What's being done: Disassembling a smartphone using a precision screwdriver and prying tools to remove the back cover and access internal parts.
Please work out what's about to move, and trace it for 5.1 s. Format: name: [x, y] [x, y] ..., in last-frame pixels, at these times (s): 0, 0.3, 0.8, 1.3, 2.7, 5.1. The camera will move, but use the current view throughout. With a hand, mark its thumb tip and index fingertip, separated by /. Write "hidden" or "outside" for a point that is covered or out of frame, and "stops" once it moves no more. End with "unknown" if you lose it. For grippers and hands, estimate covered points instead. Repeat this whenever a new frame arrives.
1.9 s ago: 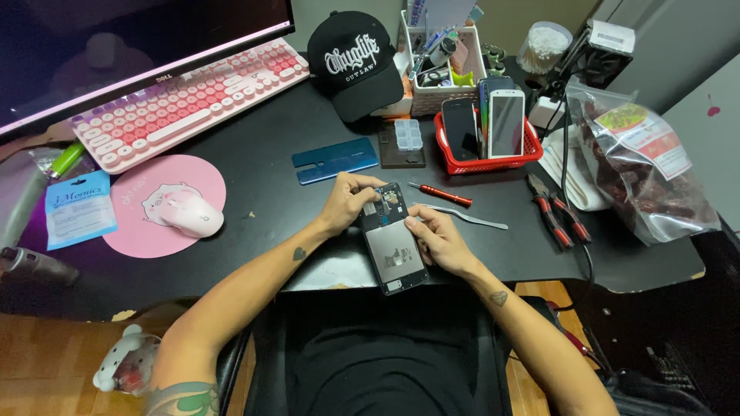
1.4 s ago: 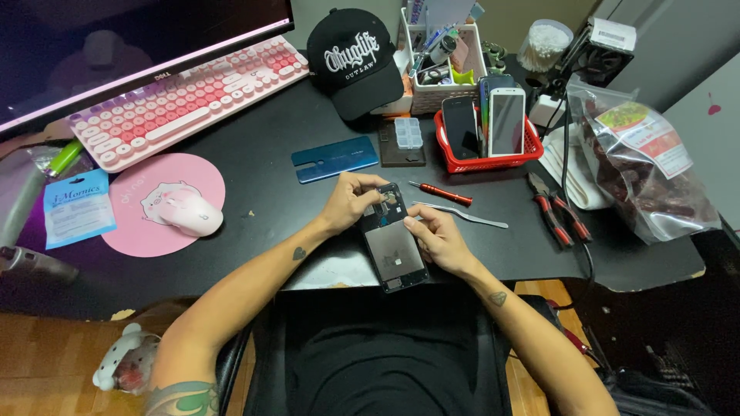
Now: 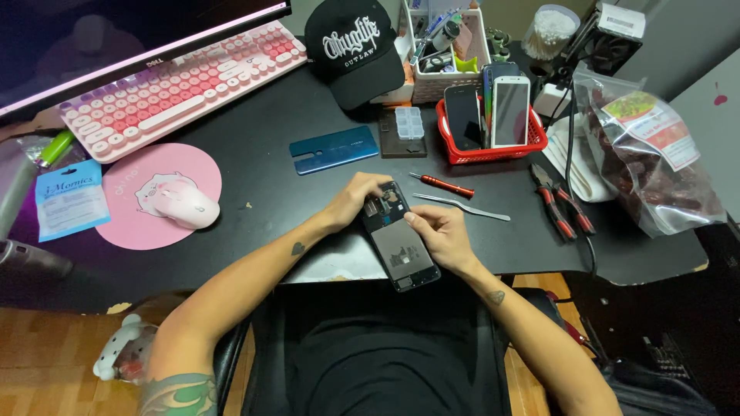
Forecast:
left hand: [385, 188]/[401, 194] [408, 191]/[404, 188] [400, 190]/[401, 176] [406, 201]/[398, 193] [394, 193]/[385, 190] [397, 204]/[394, 202]
right hand: [407, 215]/[400, 216] [414, 211]/[405, 208] [422, 214]/[414, 210] [415, 227]/[411, 220] [414, 216]/[406, 211] unknown

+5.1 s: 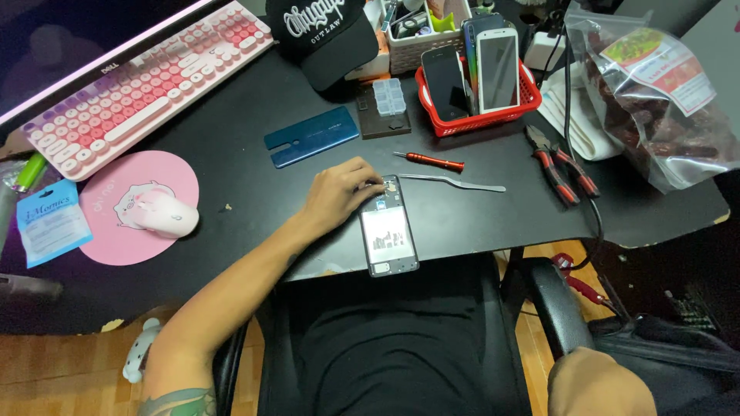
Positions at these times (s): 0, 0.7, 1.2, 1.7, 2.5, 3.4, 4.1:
curved metal tweezers: [453, 183] [443, 176] [434, 176] [440, 171] stops

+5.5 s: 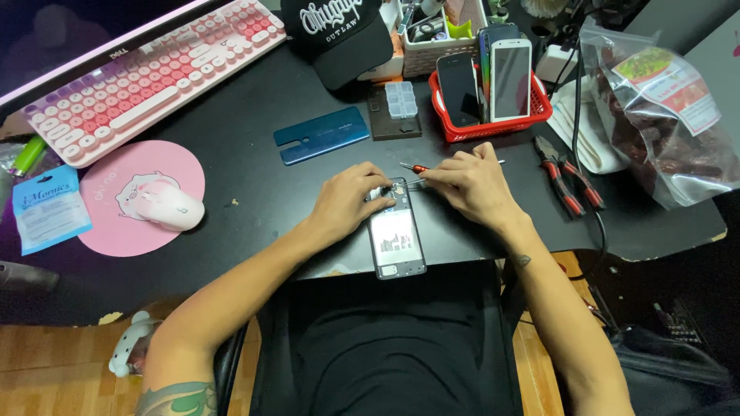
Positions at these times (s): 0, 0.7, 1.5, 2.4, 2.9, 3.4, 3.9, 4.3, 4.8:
right hand: [431, 180]/[420, 177] [429, 181]/[423, 177] [431, 181]/[423, 178] [432, 180]/[424, 181] [432, 180]/[422, 179] [433, 181]/[425, 181] [437, 176]/[431, 170] [450, 180]/[445, 170] [451, 181]/[445, 170]

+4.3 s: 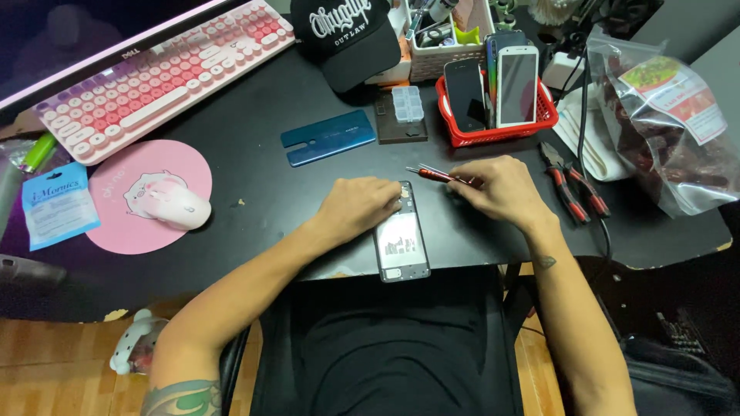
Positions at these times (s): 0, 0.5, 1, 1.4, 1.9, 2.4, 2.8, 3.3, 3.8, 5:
opened smartphone without back cover: [400, 232] [400, 232] [400, 232] [400, 232] [400, 231] [401, 232] [401, 232] [397, 231] [388, 219] [353, 203]
red precision screwdriver: [443, 176] [443, 176] [443, 176] [443, 176] [440, 154] [441, 162] stops
left hand: [391, 201]/[391, 197] [395, 200]/[394, 199] [395, 197]/[391, 200] [393, 195]/[391, 198] [392, 198]/[400, 195] [397, 198]/[397, 195] [407, 215]/[408, 196] [430, 253]/[413, 195] [423, 253]/[406, 191] [381, 228]/[383, 171]
right hand: [455, 185]/[451, 175] [456, 185]/[450, 174] [452, 188]/[447, 177] [452, 190]/[447, 180] [450, 187]/[445, 177] [449, 180]/[445, 173] [446, 180]/[445, 168] [424, 147]/[418, 144] [411, 122]/[415, 121] [428, 145]/[424, 142]

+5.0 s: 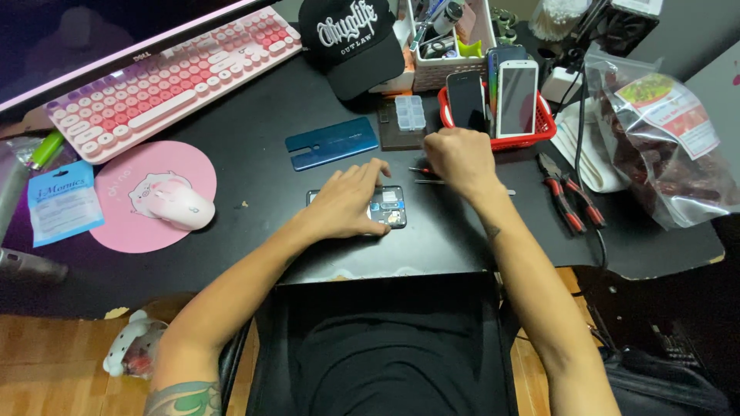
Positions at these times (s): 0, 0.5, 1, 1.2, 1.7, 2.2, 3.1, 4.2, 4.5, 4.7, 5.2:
right hand: [430, 154]/[426, 152] [426, 158]/[421, 156] [410, 161]/[412, 161] [406, 162]/[411, 160] [416, 157]/[408, 149] [433, 188]/[427, 175] [407, 223]/[404, 219] stops

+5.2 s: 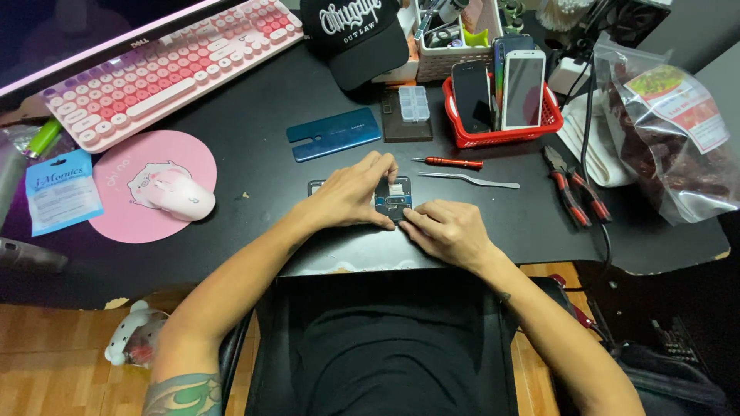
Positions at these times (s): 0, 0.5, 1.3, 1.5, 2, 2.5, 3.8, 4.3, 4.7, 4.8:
opened smartphone without back cover: [360, 202] [359, 205] [397, 180] [399, 181] [407, 168] [394, 186] [356, 177] [356, 170] [369, 188] [373, 193]
left hand: [392, 235]/[389, 184] [393, 234]/[388, 180] [389, 153]/[389, 144] [390, 153]/[392, 143] [390, 155]/[393, 127] [397, 179]/[400, 150] [371, 128]/[369, 143] [372, 129]/[371, 135] [401, 157]/[387, 148] [400, 162]/[385, 151]
right hand: [408, 220]/[404, 213] [404, 222]/[403, 211] [420, 205]/[417, 181] [420, 208]/[415, 188] [425, 196]/[408, 184] [408, 200]/[385, 194] [390, 112]/[392, 106] [397, 118]/[396, 121] [409, 177]/[404, 179] [412, 177]/[406, 176]

